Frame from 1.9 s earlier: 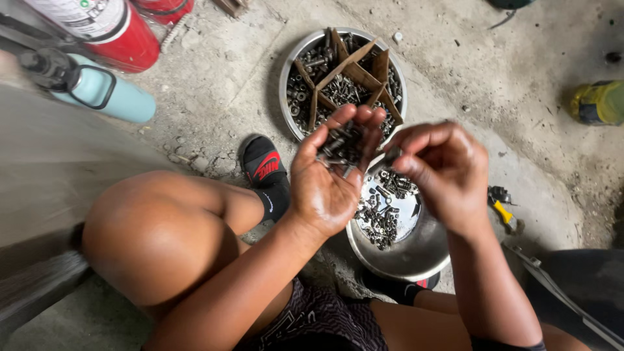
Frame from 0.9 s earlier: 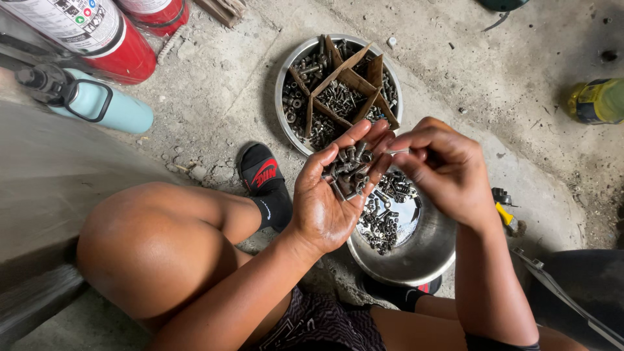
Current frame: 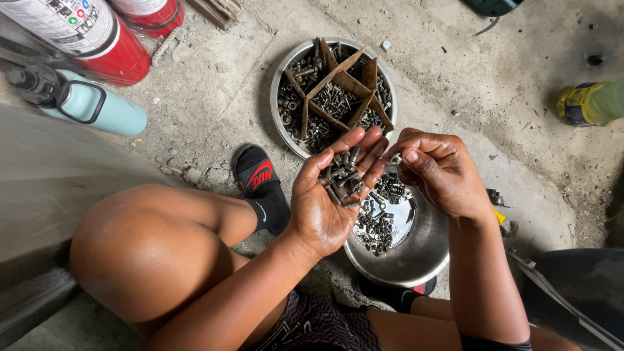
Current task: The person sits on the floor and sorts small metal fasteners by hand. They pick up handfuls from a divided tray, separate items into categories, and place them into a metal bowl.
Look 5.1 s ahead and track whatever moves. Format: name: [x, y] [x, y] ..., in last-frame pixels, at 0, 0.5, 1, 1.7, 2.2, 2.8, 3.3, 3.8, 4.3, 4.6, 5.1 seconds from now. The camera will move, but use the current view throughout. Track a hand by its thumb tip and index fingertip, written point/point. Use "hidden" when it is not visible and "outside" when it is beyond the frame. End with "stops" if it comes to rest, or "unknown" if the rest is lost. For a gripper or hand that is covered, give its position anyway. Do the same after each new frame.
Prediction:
handful of metal bolts and nuts: [344, 176] [353, 194] [368, 202] [373, 192] [375, 197] [369, 201] [369, 204] [360, 198] stops
left hand: [327, 149]/[361, 130] [337, 167]/[373, 150] [359, 169]/[391, 158] [356, 159]/[394, 154] [360, 161]/[398, 159] [347, 162]/[392, 155] [337, 162]/[390, 162] [329, 164]/[377, 158] [331, 166]/[380, 160] [329, 166]/[374, 163] [328, 164]/[378, 159]
right hand: [407, 152]/[395, 162] [399, 151]/[399, 137] [401, 182]/[391, 172] [415, 157]/[407, 147] [425, 172]/[423, 176] [398, 195]/[395, 179] [386, 213]/[388, 197] [419, 145]/[416, 125] [409, 141]/[409, 121] [388, 220]/[372, 201] [390, 216]/[390, 205]

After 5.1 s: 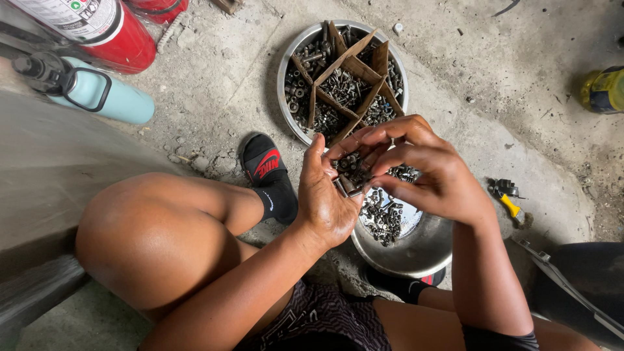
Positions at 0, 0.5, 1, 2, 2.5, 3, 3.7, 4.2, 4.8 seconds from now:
handful of metal bolts and nuts: [350, 175] [346, 173] [360, 180] [357, 190] [360, 183] [368, 189] [364, 191] [365, 195] [367, 197]
left hand: [315, 135]/[368, 130] [312, 136]/[363, 128] [324, 139]/[380, 138] [336, 152]/[371, 141] [343, 149]/[385, 144] [337, 147]/[393, 153] [332, 148]/[392, 152] [334, 152]/[393, 153] [333, 153]/[391, 153]
right hand: [376, 188]/[376, 176] [381, 184]/[396, 164] [385, 165]/[377, 151] [362, 192]/[354, 175] [476, 95]/[489, 92] [401, 153]/[391, 139] [402, 67]/[423, 46] [415, 148]/[408, 134] [387, 208]/[380, 186]

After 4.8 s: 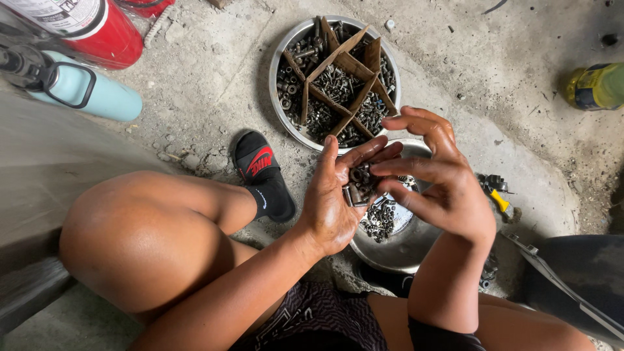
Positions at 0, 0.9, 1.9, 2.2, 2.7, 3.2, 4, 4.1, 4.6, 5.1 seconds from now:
handful of metal bolts and nuts: [361, 184] [359, 189] [278, 136] [294, 146] [323, 174] [328, 176] [338, 185] [341, 187] [349, 206] [351, 199]
left hand: [326, 138]/[385, 140] [323, 143]/[384, 144] [214, 101]/[286, 78] [237, 104]/[305, 87] [281, 130]/[343, 124] [290, 132]/[353, 131] [285, 137]/[369, 127] [288, 140]/[372, 131] [307, 146]/[384, 158] [303, 146]/[385, 151]
right hand: [381, 194]/[374, 171] [389, 169]/[385, 165] [353, 157]/[352, 159] [347, 109]/[344, 99] [346, 183]/[342, 167] [402, 134]/[407, 127] [381, 189]/[385, 179] [379, 194]/[379, 182] [367, 208]/[357, 188] [422, 173]/[421, 166]

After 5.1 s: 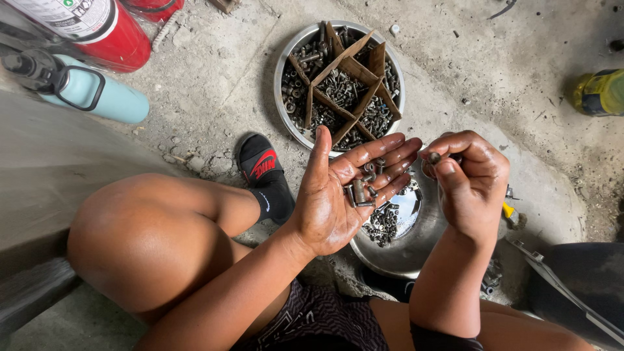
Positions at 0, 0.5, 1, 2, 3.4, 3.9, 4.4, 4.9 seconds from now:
handful of metal bolts and nuts: [364, 184] [362, 185] [329, 160] [347, 178] [338, 177] [334, 173] [308, 165] [321, 171]
left hand: [316, 129]/[399, 137] [311, 128]/[399, 130] [269, 110]/[356, 99] [294, 124]/[380, 126] [293, 131]/[363, 127] [285, 128]/[355, 121] [256, 125]/[317, 110] [270, 131]/[335, 118]
right hand: [436, 160]/[435, 153] [421, 162]/[425, 157] [467, 171]/[449, 160] [368, 193]/[367, 177] [407, 117]/[401, 106] [406, 135]/[438, 96] [452, 104]/[472, 95] [343, 58]/[385, 32]

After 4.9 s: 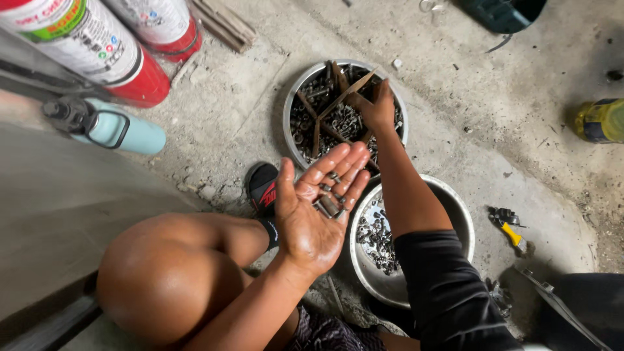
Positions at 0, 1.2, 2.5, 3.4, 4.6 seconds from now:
handful of metal bolts and nuts: [330, 197] [352, 206] [321, 228] hidden hidden
left hand: [282, 159]/[343, 147] [300, 191]/[372, 160] [305, 181]/[321, 210] [356, 200]/[352, 198] [342, 221]/[346, 220]
right hand: [349, 86]/[388, 62] [353, 231]/[363, 214] [489, 217]/[486, 201] [388, 224]/[383, 224] [374, 236]/[374, 236]

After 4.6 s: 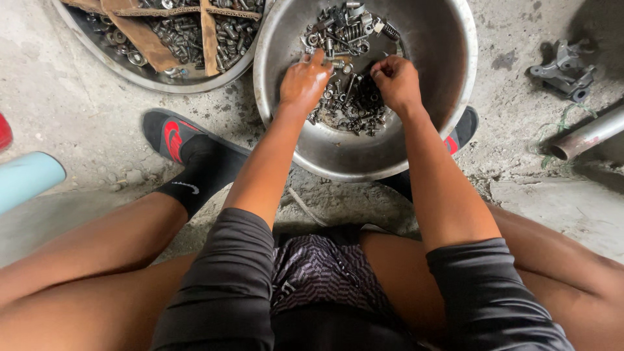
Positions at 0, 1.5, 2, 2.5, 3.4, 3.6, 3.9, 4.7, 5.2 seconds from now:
handful of small wet metal fasteners: [351, 103] [352, 108] [357, 107] [351, 109] [358, 103] [369, 106] [366, 97] [393, 82] [378, 90]
left hand: [324, 71]/[331, 66] [323, 100]/[328, 75] [349, 87]/[346, 84] [354, 72]/[364, 79] [369, 48]/[385, 57] [378, 52]/[387, 60] [367, 39]/[374, 53] [394, 24]/[421, 28] [401, 26]/[430, 31]
right hand: [369, 65]/[370, 64] [372, 94]/[365, 64] [354, 105]/[361, 76] [352, 105]/[344, 85] [402, 65]/[389, 65] [375, 85]/[394, 56] [378, 65]/[378, 54] [459, 45]/[452, 46] [434, 48]/[436, 42]

